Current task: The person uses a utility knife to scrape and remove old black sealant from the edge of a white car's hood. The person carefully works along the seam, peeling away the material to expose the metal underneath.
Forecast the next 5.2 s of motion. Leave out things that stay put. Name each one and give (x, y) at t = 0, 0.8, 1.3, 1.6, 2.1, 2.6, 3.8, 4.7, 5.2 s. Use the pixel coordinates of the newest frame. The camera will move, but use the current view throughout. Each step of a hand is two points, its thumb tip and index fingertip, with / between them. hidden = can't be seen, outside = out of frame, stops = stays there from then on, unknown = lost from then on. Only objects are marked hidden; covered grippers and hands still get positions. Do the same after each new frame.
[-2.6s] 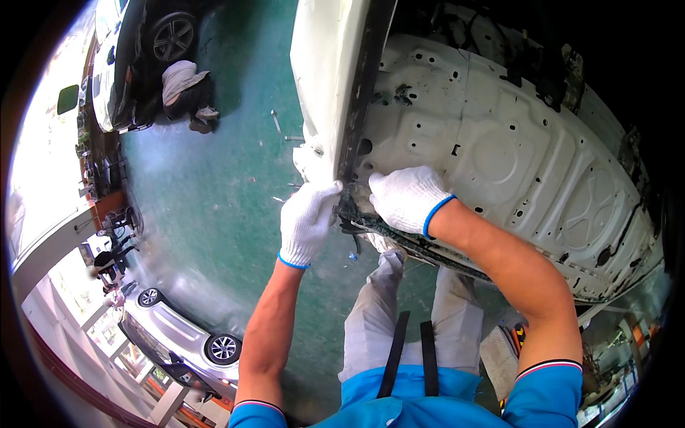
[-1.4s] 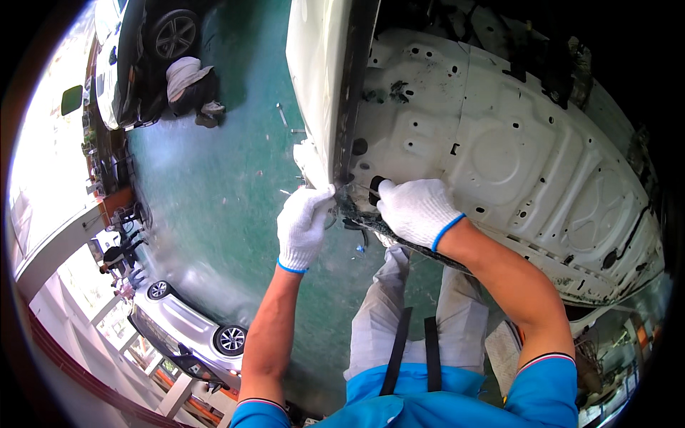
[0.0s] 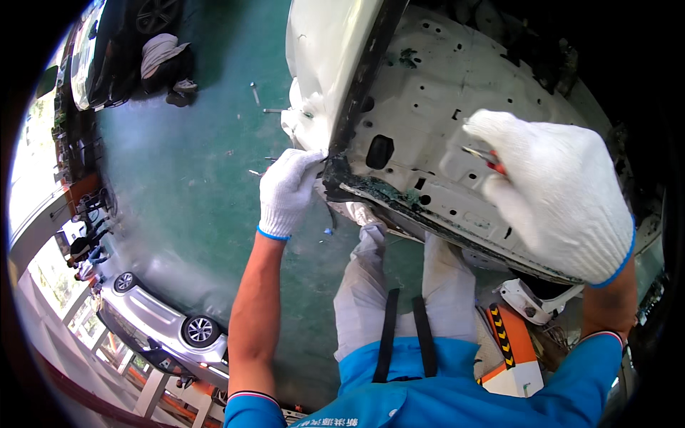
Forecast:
red-handled utility knife: (489, 160) (486, 221) (484, 231) (474, 248) (492, 249) (487, 214) (383, 159) (378, 160) (377, 158)
black sealant strip: (331, 169) (337, 162) (338, 165) (338, 167) (338, 167) (338, 167) (335, 155) (334, 160) (335, 161)
left hand: (317, 169)/(320, 155) (322, 164)/(322, 154) (359, 171)/(345, 138) (451, 233)/(469, 201) (427, 229)/(436, 215) (362, 176)/(326, 151) (334, 161)/(323, 149) (328, 163)/(326, 172) (329, 161)/(328, 174)
right hand: (501, 174)/(481, 129) (490, 216)/(483, 167) (491, 222)/(478, 184) (488, 235)/(468, 207) (495, 251)/(481, 226) (485, 231)/(484, 206) (398, 177)/(398, 154) (386, 173)/(397, 164) (388, 171)/(399, 163)

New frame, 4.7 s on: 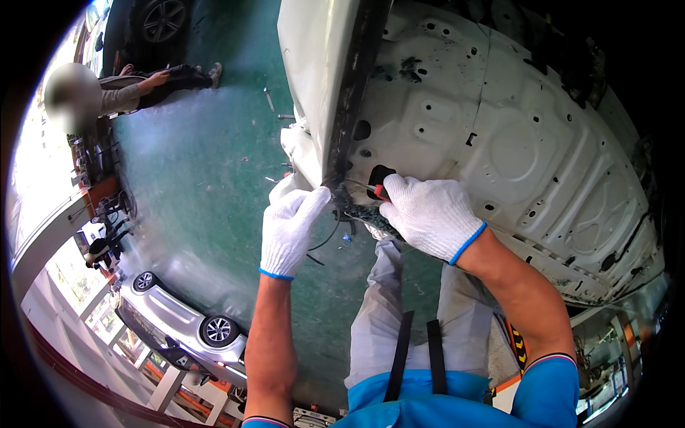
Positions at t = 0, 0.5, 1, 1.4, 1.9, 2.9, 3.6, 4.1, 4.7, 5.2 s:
red-handled utility knife: (379, 190) (377, 189) (392, 214) (395, 191) (380, 177) (385, 183) (380, 182) (376, 185) (381, 186) (387, 190)
black sealant strip: (334, 188) (335, 190) (339, 197) (339, 197) (344, 192) (345, 200) (349, 202) (343, 205) stops
left hand: (324, 195)/(324, 203) (324, 194)/(326, 206) (329, 202)/(330, 212) (325, 200)/(328, 210) (329, 199)/(332, 210) (329, 210)/(338, 217) (338, 216)/(342, 229) (334, 218)/(338, 231) (334, 222)/(337, 235) (332, 223)/(336, 236)
right hand: (389, 206)/(401, 193) (389, 204)/(403, 193) (411, 222)/(418, 213) (398, 208)/(408, 191) (387, 189)/(402, 178) (393, 195)/(407, 181) (385, 193)/(398, 180) (392, 198)/(400, 189) (394, 197)/(401, 188) (397, 202)/(409, 192)

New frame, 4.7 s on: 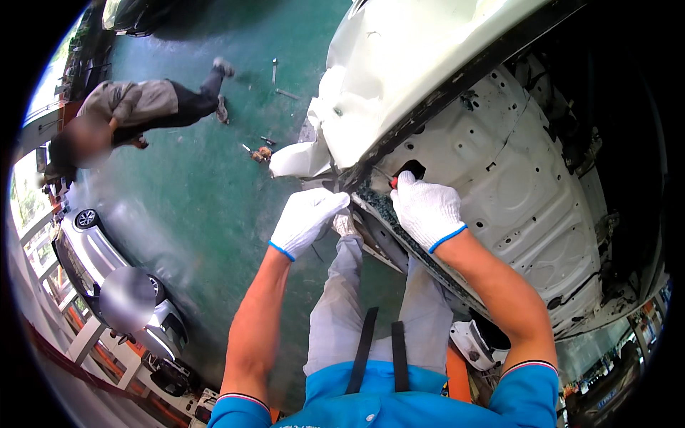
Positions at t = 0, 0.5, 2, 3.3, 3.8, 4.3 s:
left hand: (346, 199)/(342, 213) (345, 200)/(341, 214) (340, 204)/(339, 216) (339, 209)/(338, 221) stops

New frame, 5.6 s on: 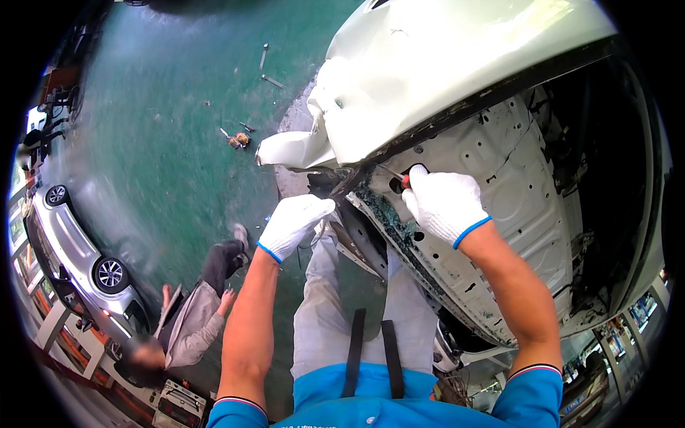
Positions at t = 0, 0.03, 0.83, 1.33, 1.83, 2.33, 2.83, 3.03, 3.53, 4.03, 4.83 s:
red-handled utility knife: (405, 180) (405, 179) (391, 181) (397, 184) (384, 181) (400, 189) (397, 182) (392, 183) (390, 194) (378, 188) (389, 201)
black sealant strip: (344, 189) (344, 189) (343, 193) (342, 195) (341, 198) (359, 200) (351, 198) (338, 195) (326, 196) (321, 198) (320, 196)
left hand: (329, 206)/(329, 215) (329, 206)/(329, 215) (329, 210)/(330, 220) (327, 212)/(327, 222) (330, 217)/(328, 230) (354, 228)/(357, 239) (339, 223)/(338, 231) (319, 213)/(319, 224) (310, 214)/(308, 222) (304, 218)/(303, 225) (302, 214)/(301, 222)
right hand: (413, 193)/(423, 189) (414, 193)/(424, 188) (406, 190)/(410, 187) (406, 197)/(412, 192) (393, 190)/(403, 189) (403, 199)/(417, 196) (403, 193)/(414, 189) (399, 195)/(408, 192) (394, 204)/(404, 202) (389, 198)/(394, 196) (393, 211)/(402, 211)

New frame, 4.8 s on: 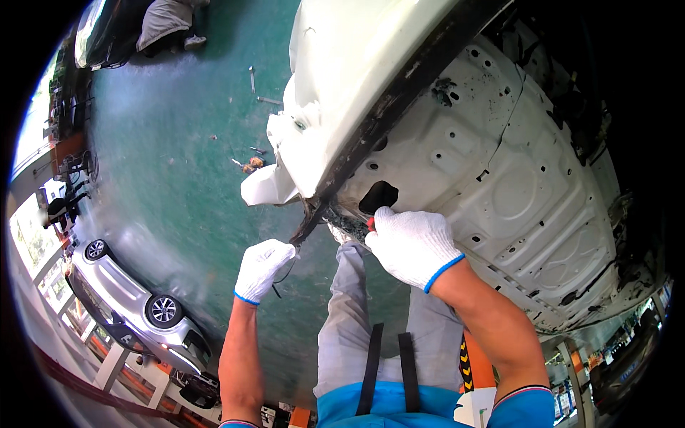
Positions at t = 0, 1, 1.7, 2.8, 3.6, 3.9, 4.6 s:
red-handled utility knife: (370, 223) (361, 231) (350, 222) (355, 225) (345, 218) (350, 222) (343, 218)
black sealant strip: (306, 227) (298, 225) stops
left hand: (291, 250)/(293, 257) (280, 243)/(280, 254) (276, 245)/(277, 255) (272, 252)/(273, 259) (278, 255)/(279, 263) (279, 253)/(280, 263) (281, 250)/(282, 261)
right hand: (375, 233)/(390, 229) (365, 242)/(379, 232) (362, 234)/(369, 227) (361, 238)/(374, 228) (365, 232)/(368, 226) (370, 232)/(373, 225) (363, 227)/(367, 223)

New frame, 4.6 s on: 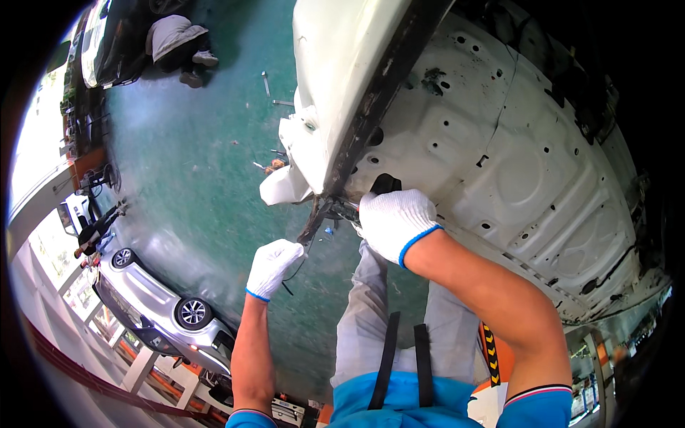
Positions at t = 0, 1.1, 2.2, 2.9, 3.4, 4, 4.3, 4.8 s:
red-handled utility knife: (356, 212) (370, 209) (369, 217) (367, 204) (365, 204) (379, 203) (379, 202) (364, 203)
black sealant strip: (312, 225) (321, 223) (315, 228) (322, 223) (319, 223) (338, 229) (337, 230) (333, 232)
left hand: (300, 246)/(302, 256) (306, 246)/(309, 256) (304, 251)/(304, 261) (309, 247)/(311, 257) (305, 248)/(307, 259) (336, 259)/(342, 267) (330, 257)/(336, 265) (325, 258)/(331, 265)
right hand: (376, 220)/(380, 216) (379, 221)/(391, 212) (383, 226)/(389, 217) (379, 219)/(388, 211) (383, 219)/(388, 215) (395, 222)/(391, 198) (394, 224)/(403, 203) (383, 219)/(391, 205)

